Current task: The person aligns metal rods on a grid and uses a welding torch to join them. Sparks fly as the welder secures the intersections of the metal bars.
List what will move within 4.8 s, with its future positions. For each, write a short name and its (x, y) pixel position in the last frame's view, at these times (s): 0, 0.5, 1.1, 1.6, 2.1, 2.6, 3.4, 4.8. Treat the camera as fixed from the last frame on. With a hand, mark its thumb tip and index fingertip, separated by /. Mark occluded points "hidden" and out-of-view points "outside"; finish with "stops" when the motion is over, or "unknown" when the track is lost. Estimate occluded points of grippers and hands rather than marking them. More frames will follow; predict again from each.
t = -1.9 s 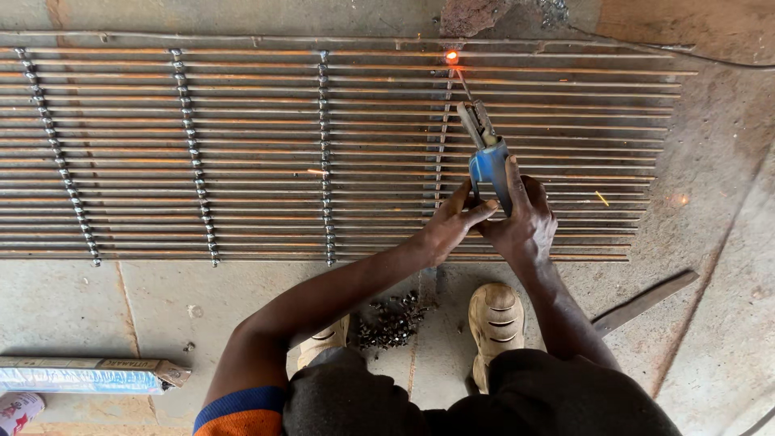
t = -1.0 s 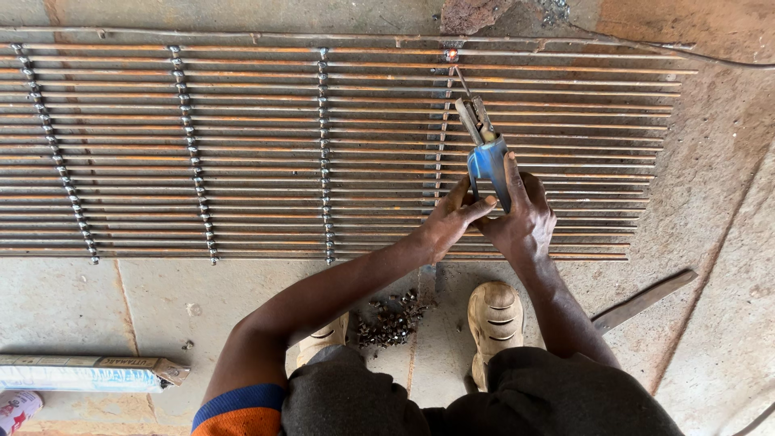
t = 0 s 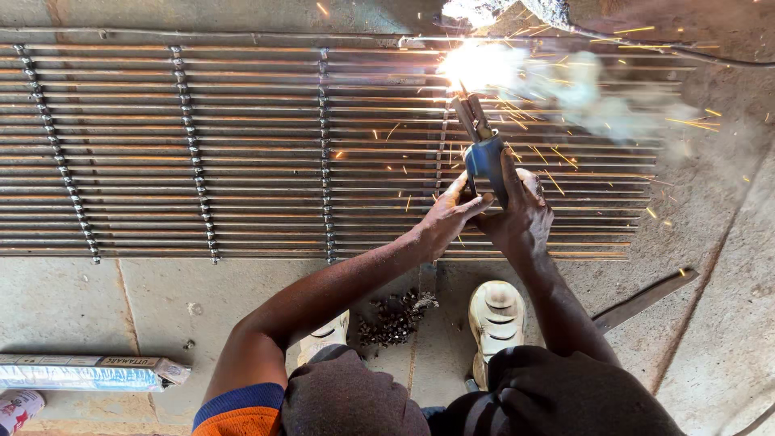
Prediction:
left hand: (491, 195)/(486, 168) (490, 198)/(484, 169) (493, 206)/(474, 175) (490, 205)/(486, 174) (489, 203)/(477, 173) (489, 203)/(484, 176) (493, 212)/(479, 181) (491, 214)/(479, 180)

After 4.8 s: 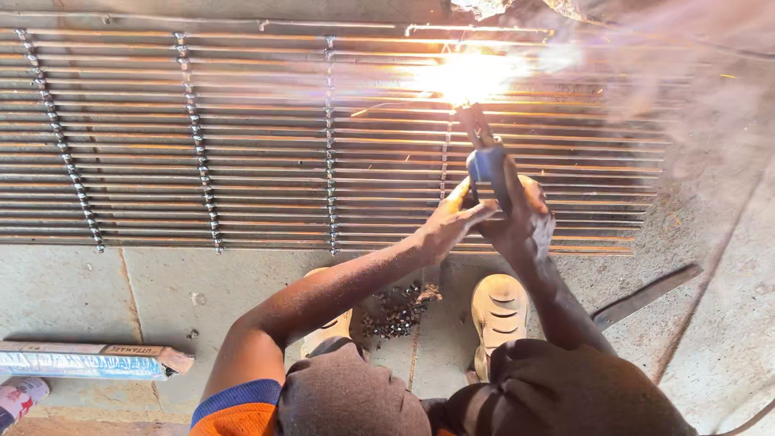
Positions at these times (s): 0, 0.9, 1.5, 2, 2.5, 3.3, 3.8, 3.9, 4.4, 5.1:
blue welding electrode holder: (487, 161) (486, 171) (485, 173) (482, 170) (486, 176) (483, 177) (482, 177) (482, 177) (485, 187) (483, 181)
left hand: (496, 209)/(484, 176) (494, 213)/(492, 191) (494, 211)/(494, 193) (493, 212)/(491, 189) (496, 222)/(483, 191) (493, 216)/(491, 199) (492, 218)/(487, 200) (491, 218)/(486, 198) (496, 228)/(485, 203) (494, 221)/(488, 203)
right hand: (479, 208)/(514, 158) (467, 228)/(511, 168) (467, 228)/(509, 169) (472, 229)/(509, 171) (477, 227)/(512, 175) (466, 231)/(506, 171) (466, 235)/(505, 174) (467, 235)/(505, 174) (471, 239)/(511, 184) (467, 235)/(507, 178)

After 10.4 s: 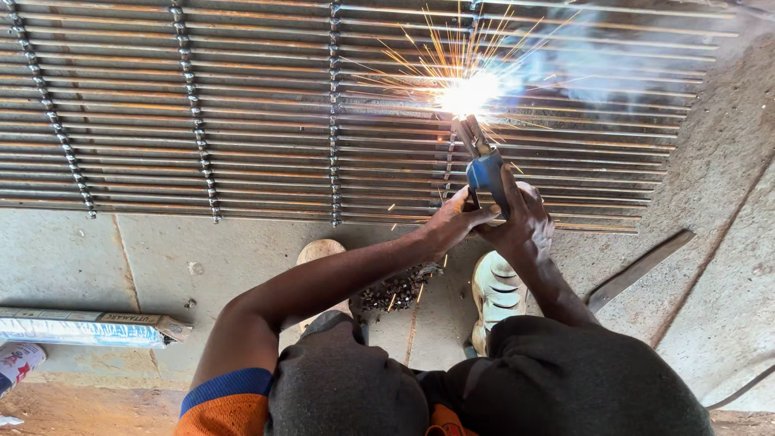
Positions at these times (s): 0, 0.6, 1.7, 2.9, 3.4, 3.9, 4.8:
blue welding electrode holder: (486, 168) (493, 173) (489, 177) (484, 173) (496, 184) (484, 185) (485, 187)
short welding electrode stub: (466, 111) (467, 115) hidden hidden hidden (460, 128) hidden
left hand: (497, 211)/(493, 194) (502, 217)/(492, 196) (498, 216)/(489, 196) (494, 212)/(489, 203) (500, 223)/(496, 205) stops
right hand: (473, 224)/(509, 166) (478, 223)/(517, 172) (465, 227)/(509, 175) (470, 229)/(506, 171) (469, 225)/(511, 180) stops

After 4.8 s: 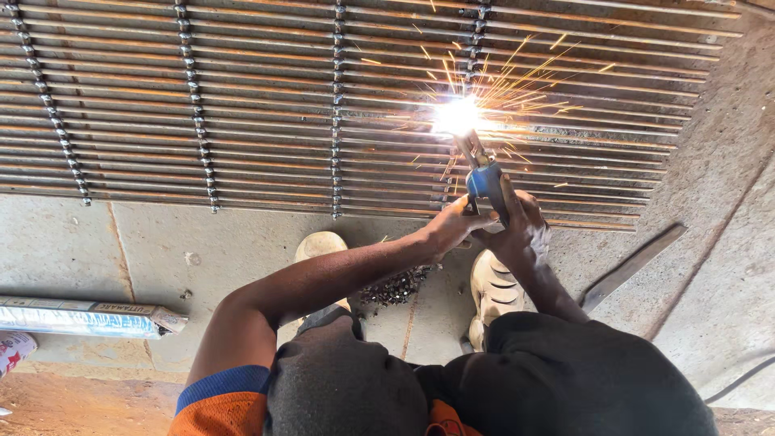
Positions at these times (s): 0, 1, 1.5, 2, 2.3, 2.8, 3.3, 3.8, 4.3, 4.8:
blue welding electrode holder: (484, 179) (482, 176) (485, 186) (485, 182) (485, 181) (485, 183) (483, 187) (481, 188) (510, 193) (549, 200)
short welding electrode stub: hidden hidden (463, 131) (461, 126) (461, 126) hidden hidden hidden (481, 127) (526, 109)
left hand: (496, 214)/(494, 202) (492, 213)/(490, 205) (497, 222)/(484, 204) (497, 220)/(483, 201) (499, 221)/(483, 203) (497, 222)/(493, 213) (498, 223)/(495, 220) (494, 222)/(490, 214) (515, 265)/(504, 204) (486, 277)/(485, 226)
right hand: (466, 224)/(508, 175) (475, 220)/(505, 175) (470, 230)/(507, 180) (468, 230)/(507, 176) (471, 231)/(507, 178) (466, 227)/(507, 181) (472, 230)/(494, 185) (467, 227)/(491, 190) (527, 232)/(511, 202) (591, 240)/(534, 199)

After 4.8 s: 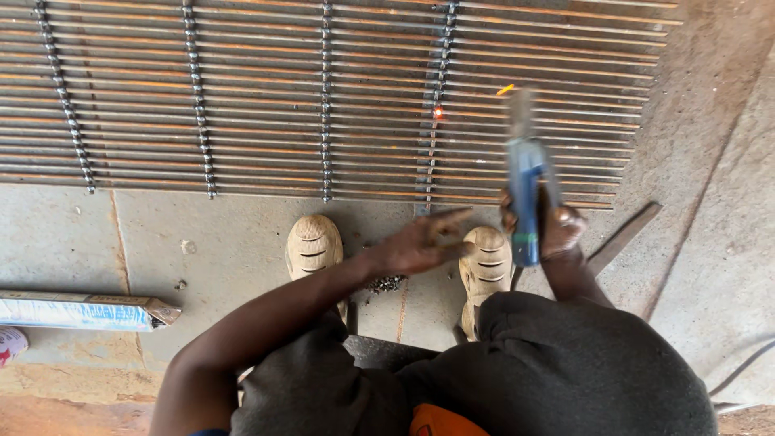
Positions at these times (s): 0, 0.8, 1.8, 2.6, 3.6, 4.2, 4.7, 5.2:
blue welding electrode holder: (528, 176) outside (580, 209) (592, 223) (584, 206) (539, 243) (530, 242) (521, 245)
left hand: (472, 246)/(470, 203) (231, 294)/(230, 278) (202, 290)/(203, 290) (227, 279)/(234, 281) (265, 329)/(262, 321) (394, 231)/(389, 234) (417, 225)/(410, 224) (425, 224)/(418, 217)
right hand: (567, 210)/(515, 176) (693, 6)/outside (543, 211)/(538, 188) (553, 209)/(554, 182) (585, 262)/(568, 219) (539, 302)/(505, 256) (527, 293)/(509, 253) (519, 292)/(505, 258)

